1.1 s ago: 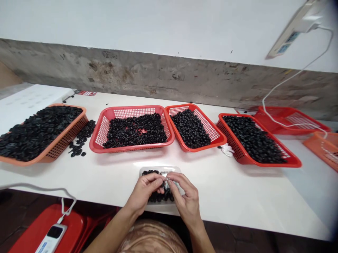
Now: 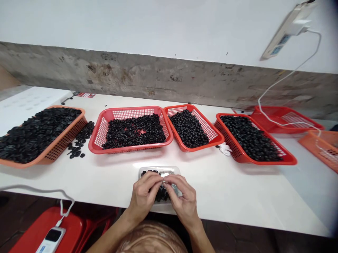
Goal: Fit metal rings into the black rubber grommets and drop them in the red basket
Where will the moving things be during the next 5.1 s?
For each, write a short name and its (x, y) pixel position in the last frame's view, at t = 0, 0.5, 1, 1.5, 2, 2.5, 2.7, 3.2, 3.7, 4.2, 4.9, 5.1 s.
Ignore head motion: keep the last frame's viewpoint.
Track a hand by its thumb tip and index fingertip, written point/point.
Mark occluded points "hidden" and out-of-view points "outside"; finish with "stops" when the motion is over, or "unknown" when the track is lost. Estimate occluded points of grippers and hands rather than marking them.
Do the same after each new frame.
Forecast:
black rubber grommet: (162, 182) (160, 180) (161, 181) (158, 184) (155, 183) (150, 181) (150, 181) (151, 183) (157, 179) (158, 182) (161, 185) (160, 184)
left hand: (160, 183)/(165, 181) (159, 179)/(157, 177) (161, 181)/(159, 174) (157, 182)/(157, 178) (156, 182)/(155, 181) (149, 178)/(150, 176) (150, 179)/(150, 177) (153, 181)/(152, 179) (156, 181)/(158, 179) (158, 182)/(160, 179) (161, 185)/(162, 183) (161, 186)/(163, 183)
right hand: (168, 184)/(164, 181) (168, 183)/(165, 180) (168, 183)/(163, 182) (165, 191)/(161, 178) (170, 175)/(164, 176) (166, 175)/(160, 176) (165, 176)/(159, 176) (161, 176)/(159, 177) (162, 178)/(157, 176) (164, 182)/(156, 177) (164, 184)/(158, 182) (164, 184)/(158, 182)

